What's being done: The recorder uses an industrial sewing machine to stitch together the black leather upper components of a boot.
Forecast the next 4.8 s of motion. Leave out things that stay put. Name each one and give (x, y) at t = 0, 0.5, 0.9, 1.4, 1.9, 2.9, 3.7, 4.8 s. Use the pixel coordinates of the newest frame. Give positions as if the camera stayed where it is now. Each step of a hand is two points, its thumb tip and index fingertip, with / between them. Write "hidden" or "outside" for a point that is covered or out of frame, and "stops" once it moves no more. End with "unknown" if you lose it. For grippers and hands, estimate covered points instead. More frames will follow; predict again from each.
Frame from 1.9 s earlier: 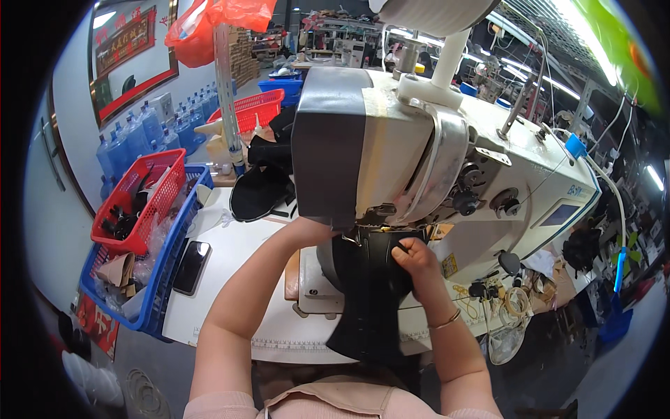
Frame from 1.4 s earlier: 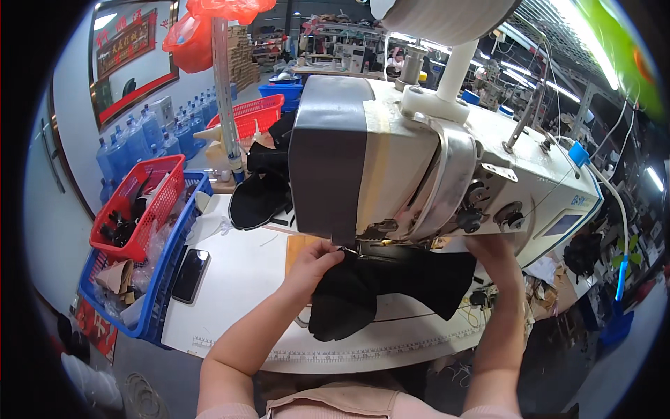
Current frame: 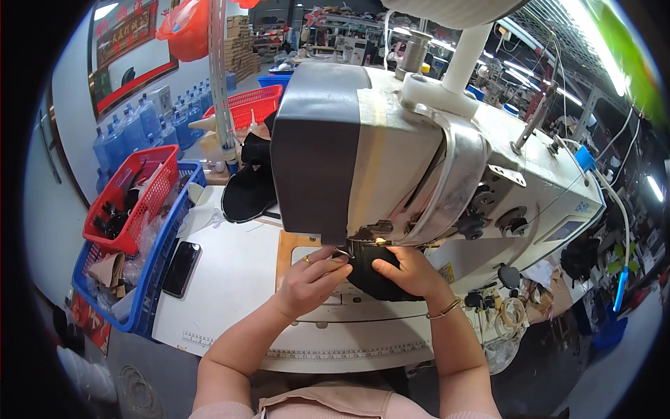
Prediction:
black leather boot upper: (379, 272) (379, 273) (380, 269) (379, 268) (379, 267) (370, 289) (370, 288) (353, 255)
left hand: (340, 274)/(349, 267) (340, 275)/(349, 269) (339, 270)/(348, 263) (338, 264)/(345, 260) (337, 270)/(347, 263) (336, 276)/(354, 265) (337, 276)/(356, 263) (322, 277)/(333, 253)
right hand: (374, 264)/(374, 256) (389, 299)/(376, 269) (403, 281)/(380, 264) (401, 282)/(379, 262) (377, 309)/(373, 279) (404, 266)/(386, 251) (425, 288)/(434, 270) (402, 233)/(400, 216)

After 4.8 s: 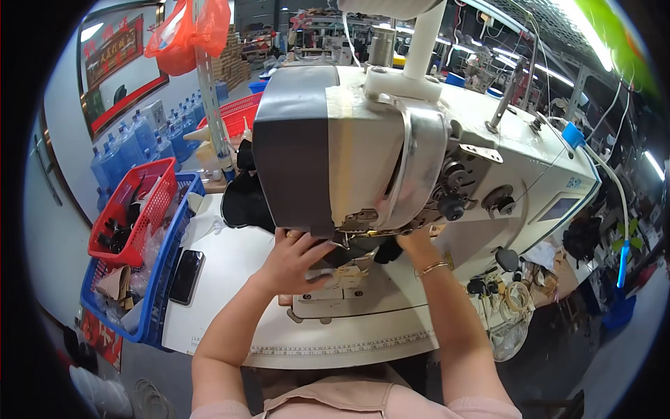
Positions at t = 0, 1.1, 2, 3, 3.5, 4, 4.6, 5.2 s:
black leather boot upper: (351, 249) (323, 253) (326, 266) (328, 291) (333, 292) (364, 296) stops
left hand: (322, 273)/(330, 248) (309, 268)/(331, 250) (321, 297)/(333, 265) (319, 292)/(339, 264) (328, 293)/(341, 262) (337, 295)/(360, 269) (332, 286)/(352, 274) (332, 282)/(353, 267)
right hand: (399, 225)/(395, 208) (368, 272)/(357, 252) (356, 284)/(360, 271) (353, 277)/(345, 275) (361, 274)/(353, 273) (380, 252)/(383, 248) (380, 252)/(386, 248) (389, 248)/(395, 248)

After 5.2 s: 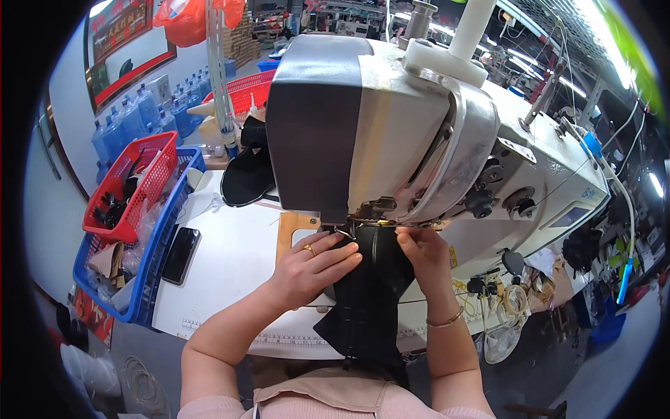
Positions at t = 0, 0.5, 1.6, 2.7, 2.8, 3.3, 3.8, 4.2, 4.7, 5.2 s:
black leather boot upper: (368, 288) (369, 288) (224, 271) (147, 359) (145, 367) (159, 318) (181, 303) (209, 299) (230, 278) (251, 291)
left hand: (333, 270)/(357, 256) (334, 268)/(359, 256) (234, 272)/(242, 250) (149, 337)/(149, 325) (135, 332)/(133, 322) (120, 233)/(120, 225) (199, 236)/(203, 228) (228, 254)/(233, 247) (238, 279)/(245, 271) (242, 303)/(249, 295)
right hand: (395, 239)/(401, 240) (487, 262)/(492, 258) (471, 297)/(475, 293) (246, 272)/(240, 251) (233, 272)/(232, 252) (354, 293)/(356, 284) (331, 204)/(325, 201) (416, 195)/(416, 196) (433, 211)/(434, 205) (370, 304)/(363, 296)

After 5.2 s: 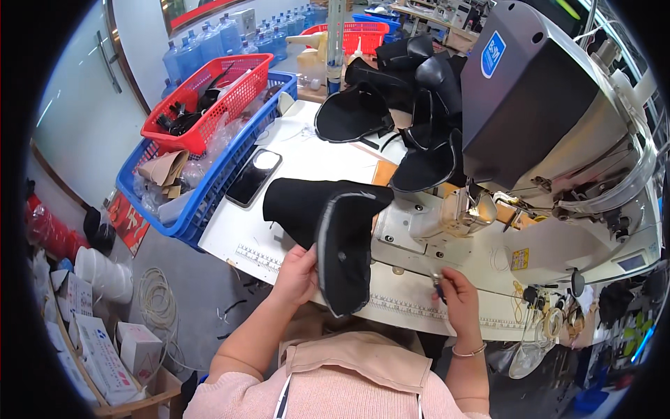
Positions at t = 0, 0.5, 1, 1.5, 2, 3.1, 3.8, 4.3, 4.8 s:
black leather boot upper: (330, 233) (334, 242) (335, 244) (326, 241) (321, 235) (330, 253) (328, 248) stops
metal thread snips: (439, 287) (362, 270) (362, 275) (383, 274) (390, 263) (390, 263) (386, 260) (381, 253) (380, 255)
left hand: (317, 243)/(326, 236) (319, 250)/(331, 245) (326, 260)/(332, 249) (348, 281)/(358, 270) (349, 307)/(367, 309) (366, 260)/(363, 255) stops
right hand: (442, 279)/(438, 269) (366, 275)/(367, 261) (367, 279)/(369, 269) (366, 273)/(369, 266) (374, 271)/(377, 266) (393, 270)/(396, 259) (392, 264)/(393, 258) (379, 262)/(383, 255) (381, 263)/(385, 257)

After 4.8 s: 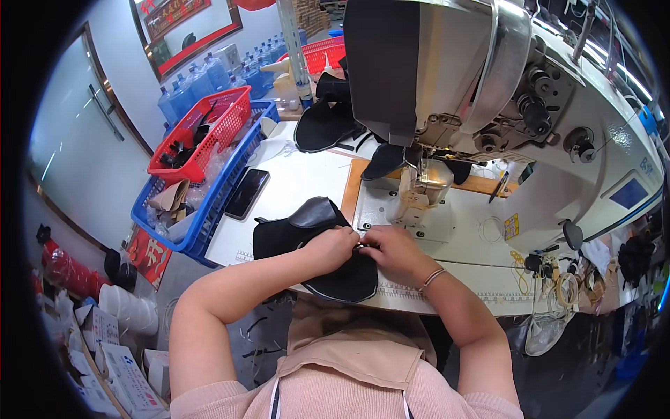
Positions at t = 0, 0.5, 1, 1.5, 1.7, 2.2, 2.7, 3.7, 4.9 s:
black leather boot upper: (314, 243) (312, 241) (312, 241) (309, 239) (328, 265) (318, 249) (282, 232) (215, 215) (151, 183)
metal thread snips: (363, 244) (361, 241) (360, 243) (369, 242) (372, 241) (379, 253) (358, 239) (338, 232) (407, 270)
left hand: (348, 250)/(351, 245) (349, 248)/(350, 244) (346, 248)/(349, 242) (350, 240)/(351, 234) (324, 220)/(332, 224) (294, 253)/(299, 205) (283, 244)/(235, 218) (260, 253)/(245, 200) (144, 195)/(147, 185)
right hand: (364, 251)/(368, 246) (362, 250)/(365, 244) (362, 249)/(367, 244) (356, 245)/(356, 238) (374, 247)/(377, 238) (372, 254)/(365, 253) (349, 240)/(348, 237) (384, 211)/(352, 197) (405, 264)/(402, 262)

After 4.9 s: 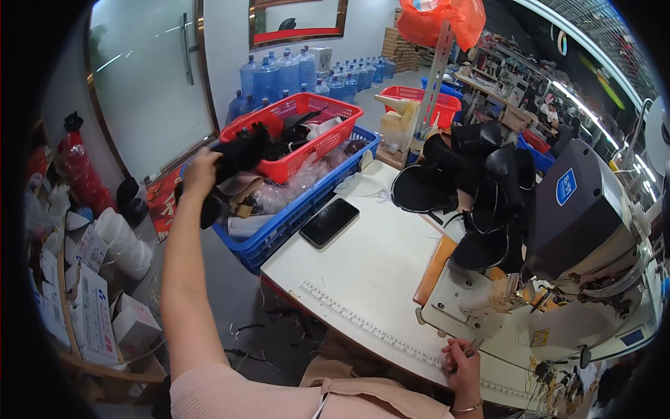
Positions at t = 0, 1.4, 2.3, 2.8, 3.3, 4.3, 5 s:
black leather boot upper: (232, 159) (276, 126) stops
metal thread snips: (466, 354) (491, 367) (506, 365) (506, 365) (506, 365) hidden hidden
black leather boot upper: (487, 205) (490, 207) (373, 279) (379, 302) (412, 314) (419, 348) (425, 358)
left hand: (211, 163)/(219, 154) (502, 226)/(489, 217) (296, 237)/(315, 234) (358, 328)/(357, 285) (393, 324)/(396, 293) (414, 333)/(428, 306) (428, 324)/(434, 317)
right hand: (454, 345)/(450, 341) (483, 370)/(492, 363) (419, 294)/(437, 271) (452, 300)/(451, 294) (452, 330)/(443, 327) (461, 329)/(469, 327) (470, 335)/(461, 327)

